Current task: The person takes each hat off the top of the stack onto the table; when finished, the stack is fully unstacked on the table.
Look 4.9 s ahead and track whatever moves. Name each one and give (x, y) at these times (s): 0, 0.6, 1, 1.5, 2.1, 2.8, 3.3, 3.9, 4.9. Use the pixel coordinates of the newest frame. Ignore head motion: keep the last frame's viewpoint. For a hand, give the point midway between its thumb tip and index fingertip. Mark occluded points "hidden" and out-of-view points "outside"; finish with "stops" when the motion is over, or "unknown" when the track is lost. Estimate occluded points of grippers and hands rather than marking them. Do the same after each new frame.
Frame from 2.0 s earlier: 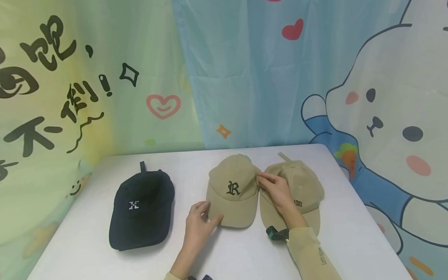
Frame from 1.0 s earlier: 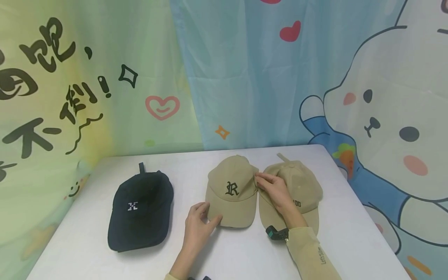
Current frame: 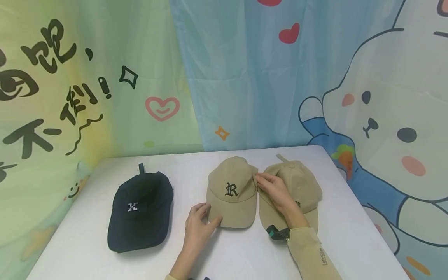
left hand: (222, 208) (220, 207) (220, 206) (212, 199) (155, 192) (115, 223) (121, 229) (123, 229) (119, 231)
right hand: (261, 175) (261, 174) (262, 173) (264, 167) (232, 149) (182, 171) (175, 183) (173, 184) (170, 186)

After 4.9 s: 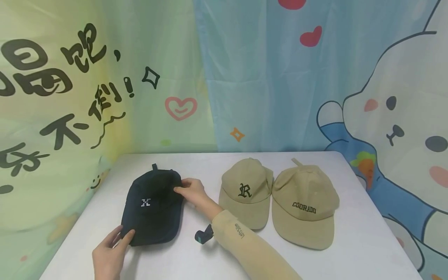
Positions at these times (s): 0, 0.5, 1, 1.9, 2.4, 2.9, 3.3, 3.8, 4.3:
black cap with white X logo: (152, 205) (151, 204) (150, 202) (147, 198) (144, 195) (149, 187) (160, 180) (182, 177) (196, 182)
left hand: (135, 223) (134, 222) (133, 219) (129, 214) (127, 212) (131, 203) (141, 196) (161, 193) (174, 197)
right hand: (184, 184) (184, 182) (184, 178) (182, 174) (180, 170) (184, 161) (196, 157) (214, 155) (223, 162)

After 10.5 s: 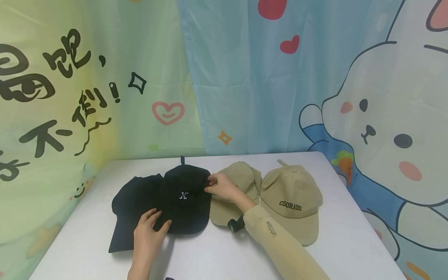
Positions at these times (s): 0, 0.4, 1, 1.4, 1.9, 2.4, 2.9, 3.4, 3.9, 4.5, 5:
plain dark navy cap: (136, 208) (136, 208) (136, 208) (136, 208) (135, 212) (134, 213) (134, 214) (132, 215) (132, 215) (130, 217) (126, 217)
left hand: (173, 214) (172, 211) (139, 212) (120, 224) (122, 234) (125, 236) (124, 237) (124, 238) (122, 238) (118, 240) (111, 240)
right hand: (213, 182) (212, 181) (185, 162) (153, 164) (153, 177) (151, 178) (147, 177) (150, 175) (146, 179) (146, 185) (139, 185)

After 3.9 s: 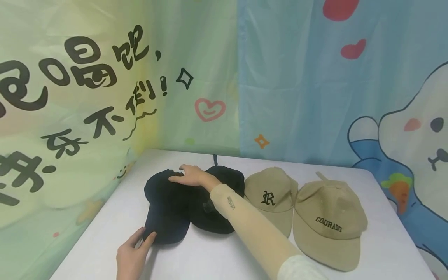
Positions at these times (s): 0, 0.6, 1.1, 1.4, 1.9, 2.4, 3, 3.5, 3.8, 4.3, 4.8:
plain dark navy cap: (167, 205) (166, 207) (162, 206) (157, 198) (159, 191) (163, 192) (164, 195) stops
left hand: (157, 225) (153, 227) (147, 225) (144, 218) (146, 210) (149, 211) unknown
right hand: (182, 172) (181, 178) (175, 177) (171, 168) (174, 162) (177, 164) (179, 167) (179, 169) (180, 170) (183, 174) (187, 175)

